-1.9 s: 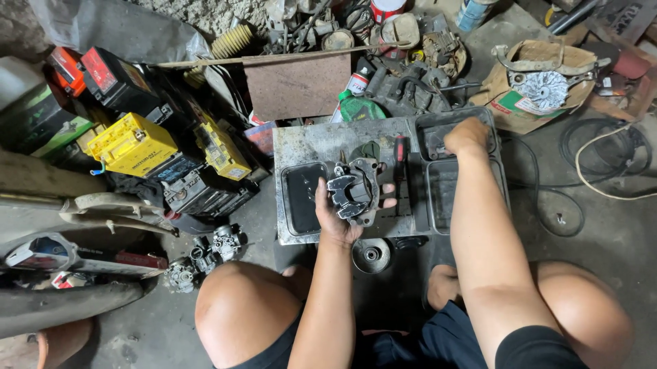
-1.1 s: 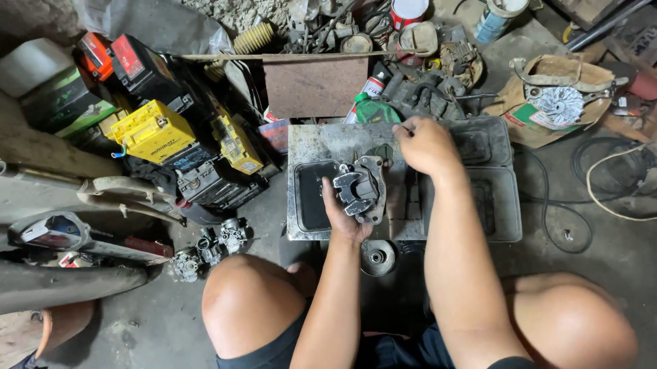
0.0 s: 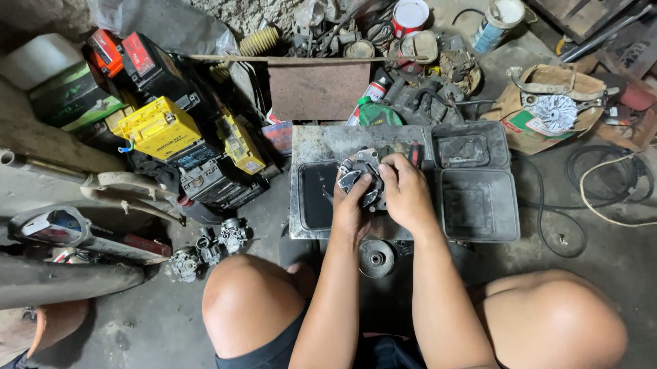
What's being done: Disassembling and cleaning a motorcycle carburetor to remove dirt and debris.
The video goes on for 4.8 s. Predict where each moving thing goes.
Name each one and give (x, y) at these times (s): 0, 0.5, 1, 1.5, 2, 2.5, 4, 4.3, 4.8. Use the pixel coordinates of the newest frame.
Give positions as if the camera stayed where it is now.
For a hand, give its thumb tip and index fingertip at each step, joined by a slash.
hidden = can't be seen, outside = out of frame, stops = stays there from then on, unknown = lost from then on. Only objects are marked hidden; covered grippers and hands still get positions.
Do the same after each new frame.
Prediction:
grey metal caliper mounting bracket: (376, 171) (376, 169) (375, 169) (376, 167) (375, 169) (379, 168) (383, 182) (382, 182) (367, 177)
left hand: (371, 175)/(358, 161) (372, 174)/(352, 152) (371, 174)/(352, 152) (372, 175)/(350, 152) (373, 181)/(350, 152) (380, 182)/(362, 154) (375, 180)/(362, 156) (370, 179)/(359, 158) (355, 178)/(350, 174)
right hand: (382, 167)/(380, 165) (383, 163)/(381, 161) (381, 164)/(380, 162) (383, 164)/(381, 164) (384, 164)/(380, 167) (389, 160)/(381, 163) (391, 166)/(384, 168) (393, 166)/(384, 173) (371, 188)/(374, 181)

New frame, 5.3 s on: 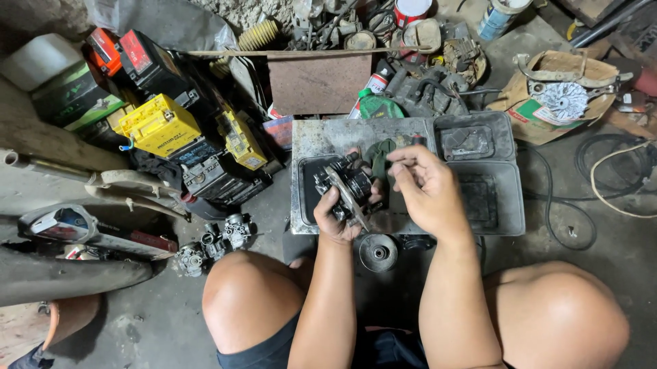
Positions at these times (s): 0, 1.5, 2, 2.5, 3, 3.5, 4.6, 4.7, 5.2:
black and silver brake caliper body: (344, 188) (361, 177) (360, 177) (363, 178) (349, 177) (351, 176) (338, 176) stops
grey metal caliper mounting bracket: (346, 196) (375, 164) (374, 164) (380, 165) (367, 162) (370, 161) (356, 166) (357, 166) (364, 166)
left hand: (332, 188)/(358, 161) (378, 175)/(361, 145) (376, 172)/(361, 146) (379, 173)/(364, 147) (361, 162)/(346, 144) (362, 165)/(349, 143) (343, 160)/(338, 159) (344, 159)/(337, 157) (356, 169)/(336, 141)
right hand: (397, 167)/(390, 159) (387, 156)/(380, 162) (379, 157)/(380, 162) (387, 160)/(395, 156) (374, 170)/(381, 169) (379, 169)/(380, 168) (372, 196)/(377, 185) (373, 197)/(375, 185) (371, 191)/(377, 175)

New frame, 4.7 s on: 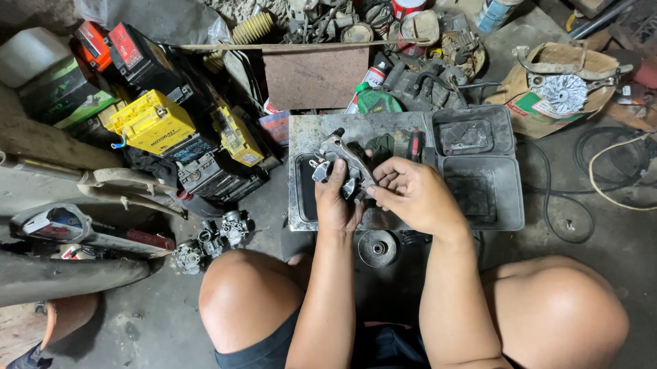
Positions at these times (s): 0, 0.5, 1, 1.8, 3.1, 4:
black and silver brake caliper body: (338, 171) (341, 171) (360, 174) (362, 171) (376, 196) (368, 178)
grey metal caliper mounting bracket: (356, 162) (364, 161) (380, 159) (382, 157) (384, 206) (375, 206)
left hand: (343, 155)/(337, 153) (355, 165)/(336, 136) (375, 171)/(351, 138) (387, 169)/(362, 137) (330, 155)/(377, 168) (342, 189)/(373, 143)
right hand: (373, 193)/(375, 182) (371, 187)/(377, 171) (395, 152)/(382, 157) (398, 153)/(387, 159) (376, 229)/(369, 177) (411, 165)/(409, 164)

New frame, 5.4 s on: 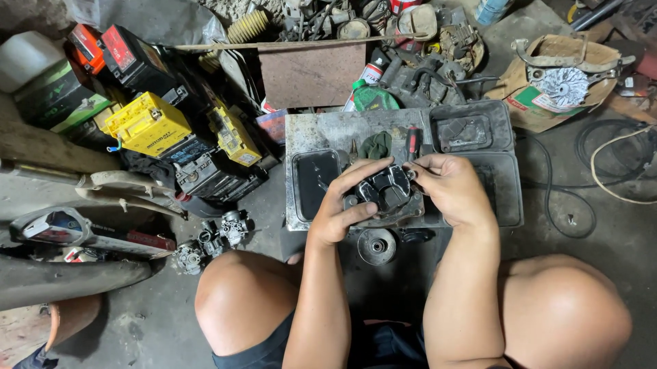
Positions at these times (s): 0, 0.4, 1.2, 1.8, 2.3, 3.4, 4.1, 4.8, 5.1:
black and silver brake caliper body: (383, 188) (384, 188) (382, 184) (381, 180) (364, 181) stops
grey metal caliper mounting bracket: (396, 214) (397, 215) (388, 212) (390, 208) (362, 204) (351, 184) stops
worn dark brake pad: (392, 197) (393, 198) (387, 193) (389, 189) (368, 187) (368, 175) (381, 185) (413, 173) (462, 143)
left hand: (378, 209)/(388, 160) (378, 215)/(389, 164) (366, 218)/(381, 164) (367, 215)/(377, 147) (328, 197)/(370, 155) (319, 187)/(362, 150) (317, 186)/(354, 143) (318, 190)/(352, 140) (331, 189)/(353, 142)
right hand: (407, 170)/(406, 170) (402, 168)/(404, 153) (408, 165)/(407, 150) (414, 160)/(412, 147) (402, 167)/(400, 151) (393, 175)/(393, 177) (411, 170)/(413, 175) (453, 156)/(453, 161) (490, 135)/(494, 131)

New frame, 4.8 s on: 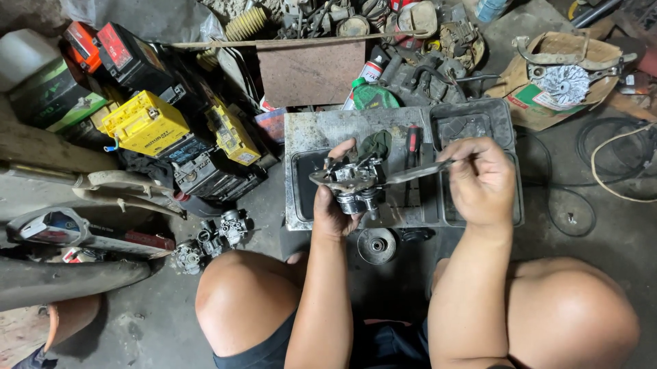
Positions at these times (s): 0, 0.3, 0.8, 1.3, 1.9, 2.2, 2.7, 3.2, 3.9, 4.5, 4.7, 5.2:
black and silver brake caliper body: (358, 186) (363, 183) (366, 183) (374, 181) (376, 183) (378, 182) (385, 162) (383, 165) (349, 171) (354, 174) (356, 172) (331, 173)
grey metal caliper mounting bracket: (345, 183) (349, 181) (351, 181) (361, 180) (364, 184) (365, 186) (395, 187) (408, 167) (357, 152) (366, 161) (367, 160) (394, 193)
worn dark brake pad: (416, 172) (465, 141) (467, 137) (460, 134) (464, 133) stops
left hand: (319, 189)/(354, 139) (332, 188)/(354, 140) (334, 186)/(354, 141) (344, 185)/(363, 141) (350, 185)/(367, 141) (355, 195)/(368, 139) (376, 185)/(371, 133) (384, 186)/(364, 132) (315, 146)/(341, 140) (335, 150)/(360, 150) (337, 151)/(360, 152) (295, 156)/(319, 154)
right hand: (455, 155)/(455, 159) (493, 134)/(497, 129) (493, 123)/(493, 124) (483, 126)/(480, 124) (486, 129)/(488, 127) (483, 116)/(486, 114) (446, 129)/(434, 121) (417, 153)/(409, 160) (355, 163)/(368, 151) (361, 159)/(365, 169) (363, 160)/(368, 170) (389, 154)/(385, 179)

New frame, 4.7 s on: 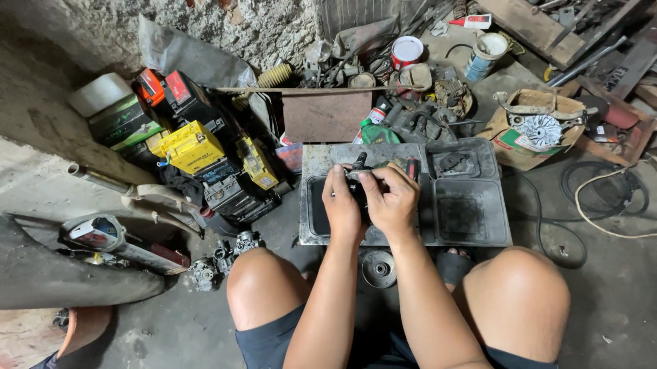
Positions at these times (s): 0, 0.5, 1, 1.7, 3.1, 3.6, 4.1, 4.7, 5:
black and silver brake caliper body: (355, 182) (335, 187) (337, 198) (319, 195) (292, 196) stops
grey metal caliper mounting bracket: (364, 173) (386, 200) (417, 208) (415, 203) hidden hidden hidden hidden hidden
left hand: (340, 167)/(359, 169) (306, 172)/(325, 171) (295, 180)/(337, 169) (276, 187)/(309, 170) (248, 194)/(279, 177) (254, 195)/(284, 179) stops
right hand: (361, 170)/(365, 180) (382, 169)/(379, 189) (427, 163)/(424, 184) (423, 167)/(415, 178) (311, 212)/(300, 210) (322, 190)/(305, 181) (320, 221)/(320, 214) (349, 217)/(355, 214) (353, 215)/(355, 213)

